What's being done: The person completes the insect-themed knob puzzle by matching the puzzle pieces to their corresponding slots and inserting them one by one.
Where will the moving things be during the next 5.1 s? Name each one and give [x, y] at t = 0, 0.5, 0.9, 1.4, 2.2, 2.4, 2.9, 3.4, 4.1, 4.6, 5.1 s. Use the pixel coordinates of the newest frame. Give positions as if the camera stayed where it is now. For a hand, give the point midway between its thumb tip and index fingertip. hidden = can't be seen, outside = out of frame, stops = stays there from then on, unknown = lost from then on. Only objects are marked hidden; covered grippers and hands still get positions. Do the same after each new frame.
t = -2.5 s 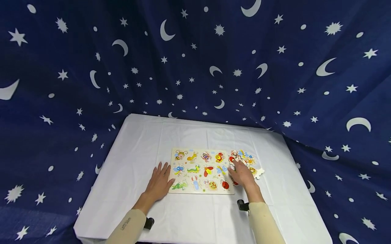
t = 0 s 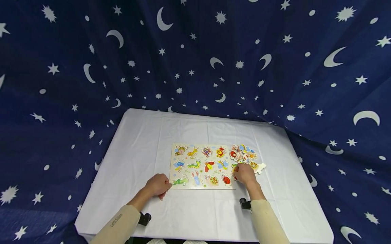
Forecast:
yellow and red bee puzzle piece: [235, 174] [231, 167] [225, 162] [221, 154] stops
right hand: [241, 175] [238, 170] [234, 164] [229, 157] [226, 155] [225, 155] [225, 156] [226, 157] [236, 158] [254, 164] [261, 169]

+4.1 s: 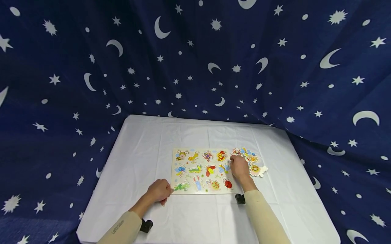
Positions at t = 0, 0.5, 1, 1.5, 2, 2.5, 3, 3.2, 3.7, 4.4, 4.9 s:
yellow spotted snail puzzle piece: [255, 168] [254, 168] [254, 167] [253, 167] [252, 169] [245, 165] [237, 167] [231, 166] [223, 171] [212, 181] [211, 184]
right hand: [237, 161] [255, 167] [262, 172] [264, 174] [266, 173] [251, 168] [245, 169] [241, 169] [231, 173] [221, 182] [220, 185]

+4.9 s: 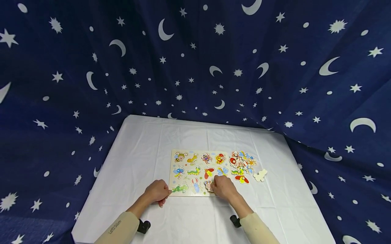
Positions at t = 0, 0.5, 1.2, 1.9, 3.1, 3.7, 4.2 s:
red-winged firefly puzzle piece: [242, 179] [242, 179] [242, 179] [242, 179] [241, 178] [238, 180] [231, 173]
right hand: [219, 188] [217, 189] [218, 189] [219, 186] [249, 180] [248, 184] [240, 175]

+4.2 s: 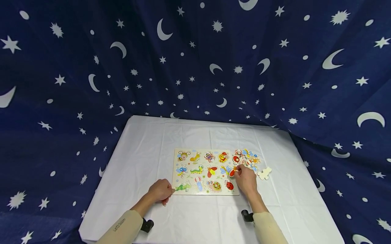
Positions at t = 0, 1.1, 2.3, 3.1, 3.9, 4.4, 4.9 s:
red-winged firefly puzzle piece: [234, 171] [214, 172] [210, 172] stops
right hand: [243, 173] [221, 173] [215, 172] [215, 172] [223, 172] [238, 170] [246, 173]

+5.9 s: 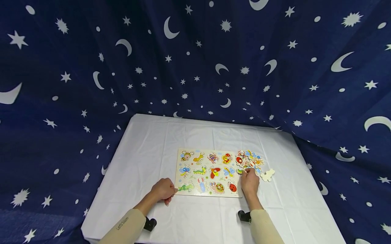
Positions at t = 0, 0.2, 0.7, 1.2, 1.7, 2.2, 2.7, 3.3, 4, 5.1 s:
green caterpillar puzzle piece: [241, 171] [237, 169] [228, 166] [219, 167] [208, 168] [203, 169] [199, 171] stops
right hand: [251, 173] [246, 170] [235, 167] [228, 166] [217, 167] [212, 168] [207, 171] [204, 172] stops

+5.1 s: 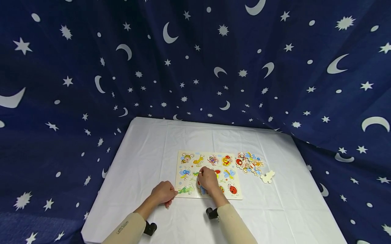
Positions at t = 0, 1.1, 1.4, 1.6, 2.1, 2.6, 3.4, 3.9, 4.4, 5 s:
red ladybug puzzle piece: [239, 162] [239, 162] [239, 162] [239, 162] [239, 162] [239, 161] [238, 165] [235, 169] stops
right hand: [204, 175] [224, 167] [232, 164] [237, 163] [244, 164] [244, 165] [245, 166] [241, 168] [240, 169] [237, 170]

